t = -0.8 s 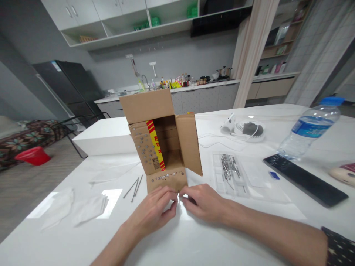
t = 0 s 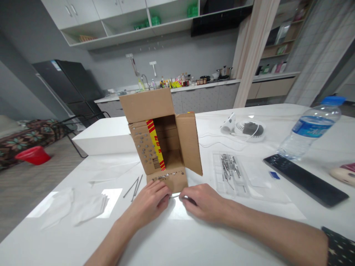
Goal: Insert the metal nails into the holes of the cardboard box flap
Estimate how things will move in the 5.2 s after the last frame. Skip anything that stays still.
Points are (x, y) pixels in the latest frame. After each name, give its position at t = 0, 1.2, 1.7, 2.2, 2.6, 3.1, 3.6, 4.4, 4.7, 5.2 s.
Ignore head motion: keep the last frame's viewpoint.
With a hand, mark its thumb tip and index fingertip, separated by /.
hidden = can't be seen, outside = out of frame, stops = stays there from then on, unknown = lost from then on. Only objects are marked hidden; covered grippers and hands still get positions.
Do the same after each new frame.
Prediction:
left hand: (166, 194)/(168, 199) (159, 182)/(160, 179) (159, 182)/(159, 182) (159, 183)/(159, 183) (160, 183)/(159, 183) stops

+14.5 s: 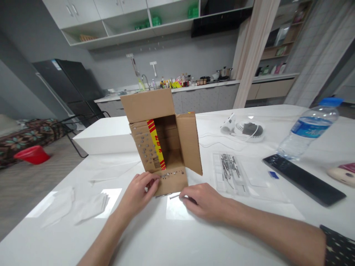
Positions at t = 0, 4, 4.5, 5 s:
right hand: (186, 199)/(182, 203) (290, 181)/(302, 165) (290, 181)/(303, 166) unknown

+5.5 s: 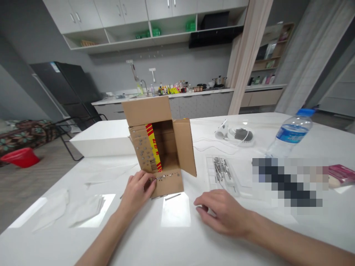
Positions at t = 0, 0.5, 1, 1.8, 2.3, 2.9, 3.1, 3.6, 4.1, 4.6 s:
long silver nail: hidden hidden hidden hidden hidden hidden (157, 180) (161, 181) (172, 193) (176, 193)
left hand: (153, 181)/(154, 181) (151, 181)/(151, 182) (150, 181)/(152, 183) (150, 183)/(151, 182) (158, 188)/(158, 187) (154, 183)/(154, 183) (154, 183)/(153, 185) (155, 185)/(155, 188) (165, 191)/(166, 195) (167, 194)/(168, 198)
right hand: (202, 207)/(197, 209) (187, 211)/(186, 217) (187, 212)/(186, 219) (188, 212)/(186, 219) (188, 213)/(187, 219) (188, 213)/(186, 219) (188, 213)/(185, 218) (187, 209)/(181, 208) (185, 209)/(182, 208) (184, 210)/(179, 207)

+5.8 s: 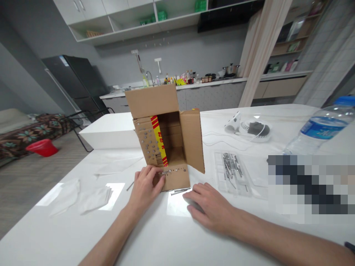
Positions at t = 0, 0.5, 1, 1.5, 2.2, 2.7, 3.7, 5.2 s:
long silver nail: hidden hidden (164, 175) (164, 173) (177, 190) (178, 194) stops
long silver nail: hidden hidden hidden hidden hidden hidden (166, 175) (180, 190)
left hand: (161, 176)/(162, 174) (161, 176)/(160, 175) (162, 177)/(162, 175) (160, 176)/(158, 178) (170, 185)/(171, 189) (165, 179)/(165, 178) (162, 176)/(162, 178) (165, 178)/(167, 171)

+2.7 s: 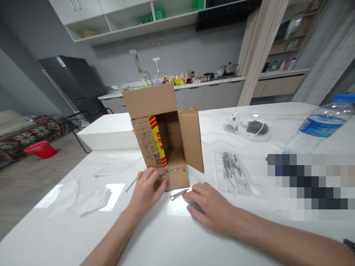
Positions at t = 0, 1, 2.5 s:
long silver nail: hidden (165, 175) (180, 190)
left hand: (164, 179)/(165, 178) (161, 177)/(161, 178) (165, 179)/(166, 171)

